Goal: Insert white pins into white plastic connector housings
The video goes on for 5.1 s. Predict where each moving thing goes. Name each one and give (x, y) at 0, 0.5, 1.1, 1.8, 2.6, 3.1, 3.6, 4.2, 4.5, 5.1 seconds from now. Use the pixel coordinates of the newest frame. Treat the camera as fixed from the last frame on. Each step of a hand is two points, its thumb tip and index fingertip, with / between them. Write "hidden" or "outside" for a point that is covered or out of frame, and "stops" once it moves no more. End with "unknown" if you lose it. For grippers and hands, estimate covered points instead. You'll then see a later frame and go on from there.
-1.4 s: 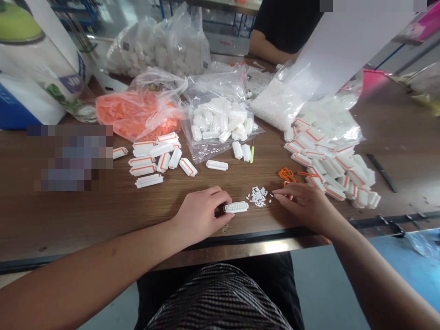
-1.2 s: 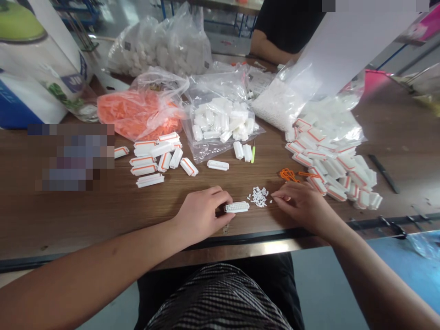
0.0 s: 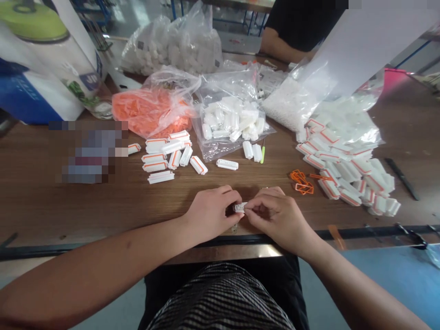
right hand: (247, 208)/(249, 216) (245, 207)/(244, 216) (287, 189)/(282, 192) (289, 194)/(289, 200) (265, 202)/(264, 208) (247, 207)/(244, 213) (252, 211)/(244, 211) (283, 201)/(286, 209) (289, 201)/(286, 205) (259, 202)/(259, 210)

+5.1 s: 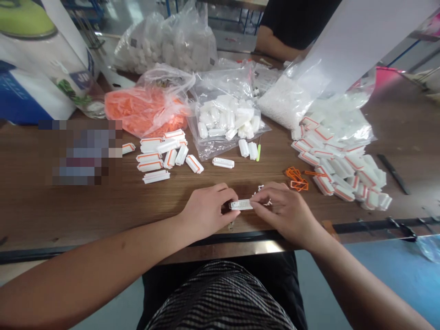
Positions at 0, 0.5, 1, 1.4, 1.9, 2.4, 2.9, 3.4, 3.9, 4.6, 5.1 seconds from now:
right hand: (255, 200)/(255, 208) (240, 201)/(244, 210) (245, 205)/(242, 211) (277, 185)/(274, 189) (279, 187)/(280, 193) (280, 189)/(275, 191) (277, 187)/(279, 194) (281, 190)/(281, 196) (281, 189)/(278, 192) (249, 200)/(251, 209) (244, 200)/(246, 208)

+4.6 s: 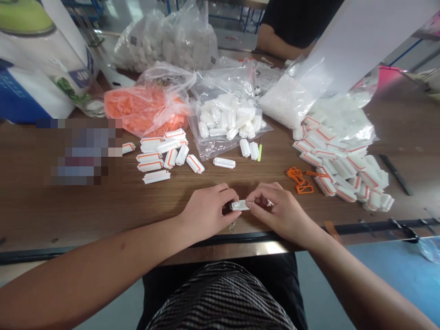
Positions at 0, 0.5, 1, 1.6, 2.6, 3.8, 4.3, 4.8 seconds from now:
right hand: (250, 201)/(252, 209) (245, 201)/(247, 209) (258, 200)/(251, 201) (279, 187)/(279, 192) (249, 199)/(250, 207) (283, 192)/(279, 195) (283, 198)/(282, 204) (249, 200)/(251, 209)

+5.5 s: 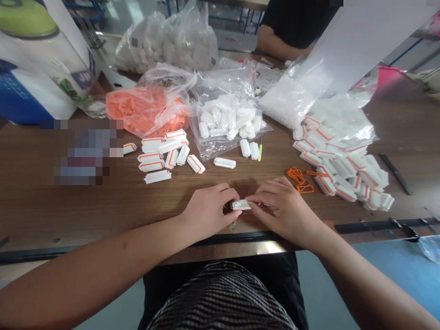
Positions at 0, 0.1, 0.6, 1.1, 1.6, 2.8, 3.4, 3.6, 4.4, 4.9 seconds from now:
right hand: (250, 200)/(248, 206) (251, 202)/(246, 207) (287, 190)/(283, 195) (283, 191)/(288, 203) (287, 197)/(290, 208) (292, 193)/(288, 197) (293, 192)/(289, 196) (293, 193)/(293, 199) (284, 184)/(280, 186) (270, 179)/(269, 184)

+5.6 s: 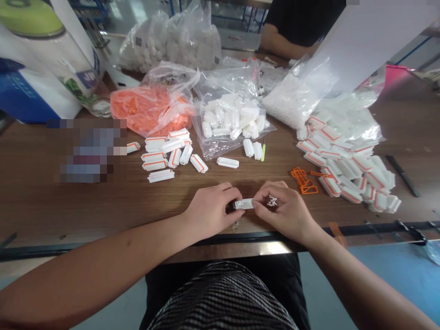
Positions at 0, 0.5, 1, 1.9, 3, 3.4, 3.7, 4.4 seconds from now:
small white pin: (253, 203) (264, 217) (264, 216) (253, 202) hidden hidden hidden hidden
right hand: (256, 201)/(258, 208) (268, 212)/(269, 223) (266, 214)/(270, 225) (256, 198)/(257, 209) (287, 198)/(284, 202) (289, 198)/(288, 207) (282, 197)/(280, 202) (289, 197)/(286, 201)

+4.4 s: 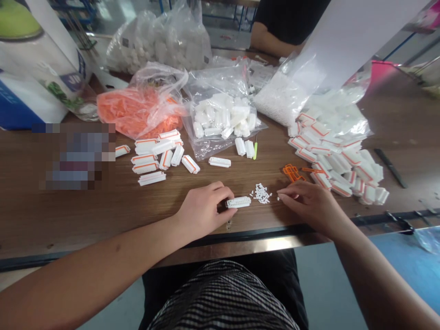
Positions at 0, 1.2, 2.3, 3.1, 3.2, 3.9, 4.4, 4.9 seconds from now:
right hand: (281, 194)/(278, 198) (244, 200)/(244, 207) (270, 186)/(267, 190) (256, 194)/(257, 202) (248, 196)/(250, 205) (249, 201)/(244, 205) (262, 179)/(263, 186) (261, 180)/(259, 183)

